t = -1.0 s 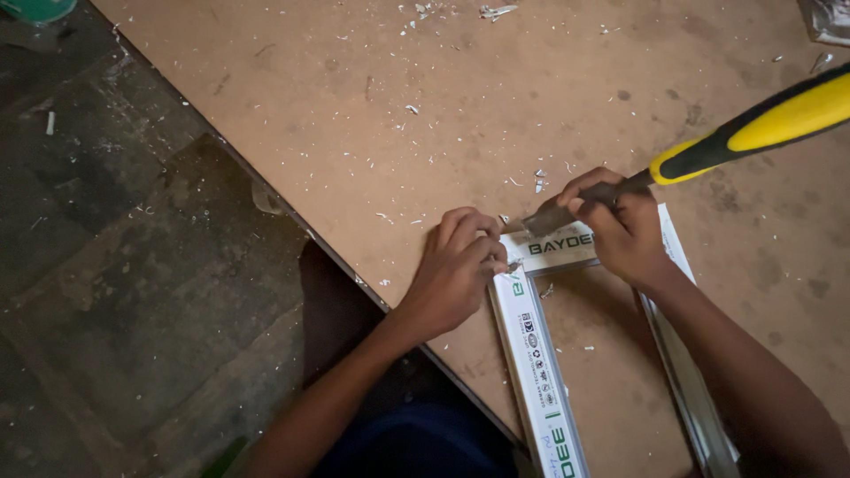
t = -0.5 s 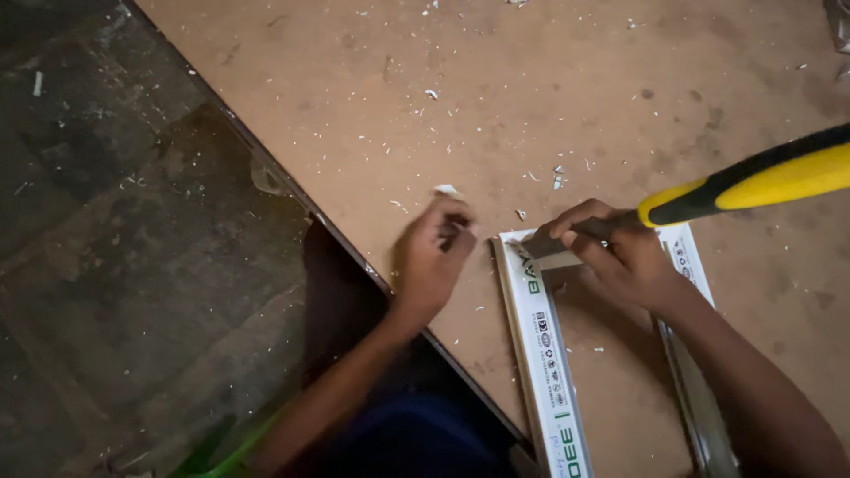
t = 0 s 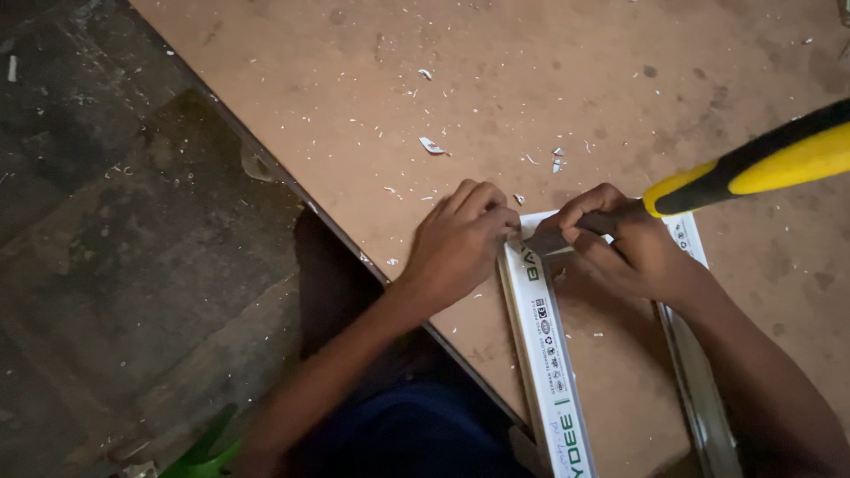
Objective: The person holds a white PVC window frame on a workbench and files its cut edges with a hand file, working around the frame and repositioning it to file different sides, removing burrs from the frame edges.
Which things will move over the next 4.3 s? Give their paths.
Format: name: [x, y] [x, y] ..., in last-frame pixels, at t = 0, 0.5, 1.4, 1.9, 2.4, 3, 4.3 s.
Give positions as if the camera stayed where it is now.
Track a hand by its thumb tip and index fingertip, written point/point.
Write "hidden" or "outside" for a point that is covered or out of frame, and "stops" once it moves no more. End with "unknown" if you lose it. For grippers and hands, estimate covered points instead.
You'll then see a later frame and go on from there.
hand file with yellow and black handle: [683, 194] [688, 210] [665, 206] [635, 205] [684, 169] [715, 254] [713, 309]
white PVC window frame: [543, 339] [543, 338] [545, 337] [545, 338] [547, 339] [550, 341] [533, 304]
white film scrap with green letters: hidden hidden hidden hidden [530, 248] [417, 101] [417, 101]
left hand: [500, 237]/[511, 228] [510, 230]/[505, 225] [514, 234]/[517, 214] [516, 238]/[508, 224] [517, 235]/[512, 223] [523, 260]/[521, 217] [651, 295]/[668, 262]
right hand: [575, 240]/[560, 233] [575, 240]/[571, 238] [575, 254]/[562, 252] [556, 258]/[542, 249] [593, 242]/[585, 240] [586, 228]/[577, 221] [783, 346]/[768, 322]

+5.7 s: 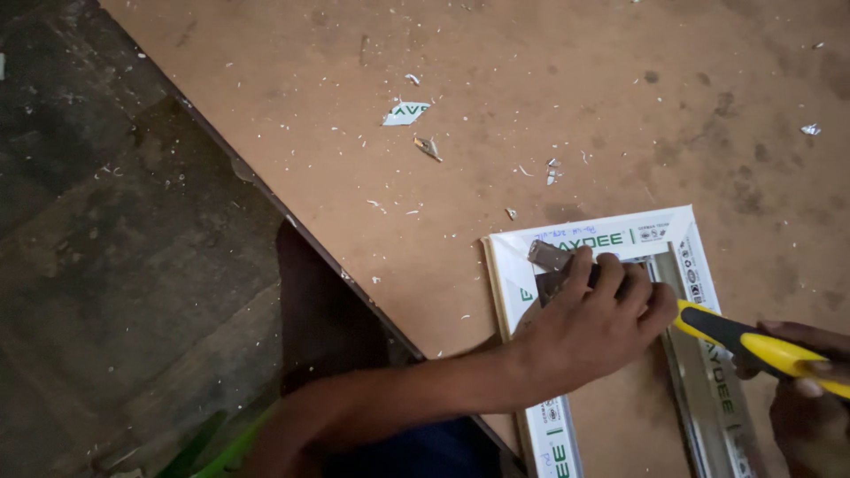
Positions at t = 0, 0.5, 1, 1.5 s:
hand file with yellow and black handle: [707, 325] [638, 279] [698, 291] [699, 316]
left hand: [634, 313]/[653, 284] [616, 285]/[622, 262] [638, 305]/[665, 267] [637, 311]/[661, 278]

